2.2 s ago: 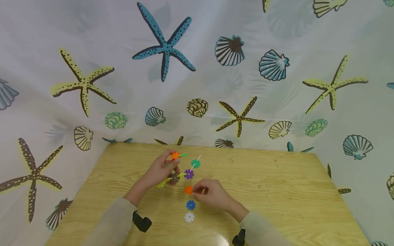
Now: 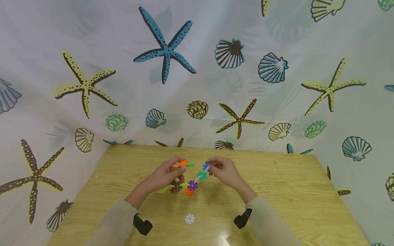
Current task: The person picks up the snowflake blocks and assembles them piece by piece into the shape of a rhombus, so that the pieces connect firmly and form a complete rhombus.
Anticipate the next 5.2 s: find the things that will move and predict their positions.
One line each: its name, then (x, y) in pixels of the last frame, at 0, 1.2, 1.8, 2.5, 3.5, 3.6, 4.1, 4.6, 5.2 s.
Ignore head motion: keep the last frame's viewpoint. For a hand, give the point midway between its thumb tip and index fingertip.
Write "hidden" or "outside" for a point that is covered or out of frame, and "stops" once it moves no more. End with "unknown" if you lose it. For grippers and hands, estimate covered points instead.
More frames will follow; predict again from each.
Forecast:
multicolored snowflake block assembly: (180, 182) (181, 184) (182, 185) (184, 186) (183, 192) (182, 192) (181, 192) (176, 191) (174, 190)
blue snowflake block: (206, 166) (202, 167) (202, 167) (199, 168) (198, 171) (198, 171) (194, 171) (188, 168) (185, 166)
left hand: (179, 162) (181, 163) (182, 164) (183, 168) (186, 170) (186, 171) (185, 169) (178, 167) (176, 165)
right hand: (196, 161) (191, 159) (191, 159) (190, 161) (187, 164) (187, 164) (188, 160) (189, 168) (182, 185)

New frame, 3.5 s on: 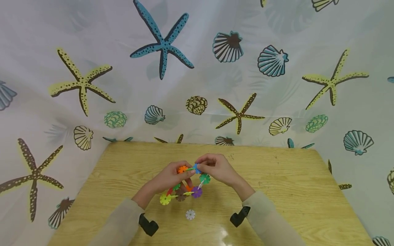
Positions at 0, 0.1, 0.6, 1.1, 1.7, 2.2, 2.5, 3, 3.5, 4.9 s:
multicolored snowflake block assembly: (183, 189) (182, 188) (181, 189) (175, 187) (174, 186) (173, 187) (174, 188) (177, 187) (180, 187) (185, 189)
blue snowflake block: (198, 168) (197, 168) (194, 167) (187, 165) (184, 163) (184, 163) (186, 166) (190, 166) (192, 165) (193, 167)
orange snowflake block: (190, 189) (190, 189) (190, 189) (191, 189) (192, 189) (193, 188) (201, 179) (204, 163) (200, 163) (200, 165)
left hand: (185, 167) (185, 167) (184, 166) (178, 164) (175, 162) (175, 163) (177, 164) (180, 165) (182, 164) (185, 169)
right hand: (187, 161) (187, 161) (187, 157) (188, 165) (182, 181) (183, 180) (189, 173) (194, 159) (191, 159) (190, 161)

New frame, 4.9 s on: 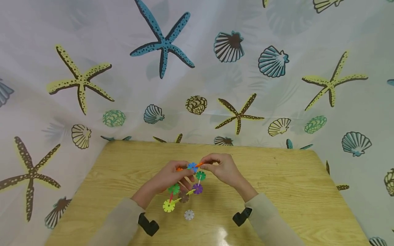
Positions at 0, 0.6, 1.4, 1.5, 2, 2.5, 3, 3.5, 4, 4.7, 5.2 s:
blue snowflake block: (193, 167) (188, 162) (180, 155) (180, 155) (180, 154) (181, 155) (183, 156) (187, 158) (189, 160) (192, 162) (193, 163)
orange snowflake block: (199, 165) (195, 160) (187, 151) (187, 151) (187, 151) (188, 151) (190, 154) (194, 156) (196, 158) (198, 159) (200, 161)
white snowflake block: (189, 215) (189, 215) (189, 215) (189, 215) (188, 215) (191, 214) (201, 196) (211, 164) (209, 153) (206, 153) (205, 156)
left hand: (185, 169) (185, 163) (180, 153) (179, 153) (179, 153) (179, 154) (182, 155) (185, 158) (187, 160) (189, 162) (190, 163)
right hand: (190, 161) (192, 155) (184, 195) (183, 198) (181, 203) (181, 203) (191, 186) (200, 158) (199, 147) (196, 148) (195, 150)

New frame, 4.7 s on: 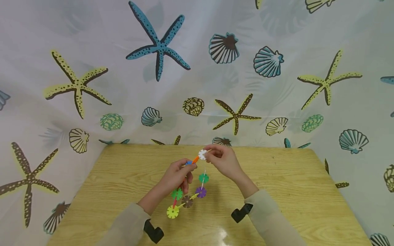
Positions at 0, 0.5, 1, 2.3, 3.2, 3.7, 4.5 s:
multicolored snowflake block assembly: (187, 192) (188, 194) (191, 192) (196, 187) (202, 185) (206, 183) (207, 183)
blue snowflake block: (190, 163) (191, 165) (192, 163) (193, 163) (197, 163) (202, 165) (201, 167)
orange snowflake block: (196, 160) (198, 162) (199, 159) (198, 158) (202, 157) (206, 159) (204, 162)
left hand: (187, 163) (188, 165) (189, 158) (188, 150) (192, 150) (190, 161) (190, 164)
right hand: (193, 149) (193, 152) (195, 148) (194, 153) (197, 150) (200, 151) (202, 167)

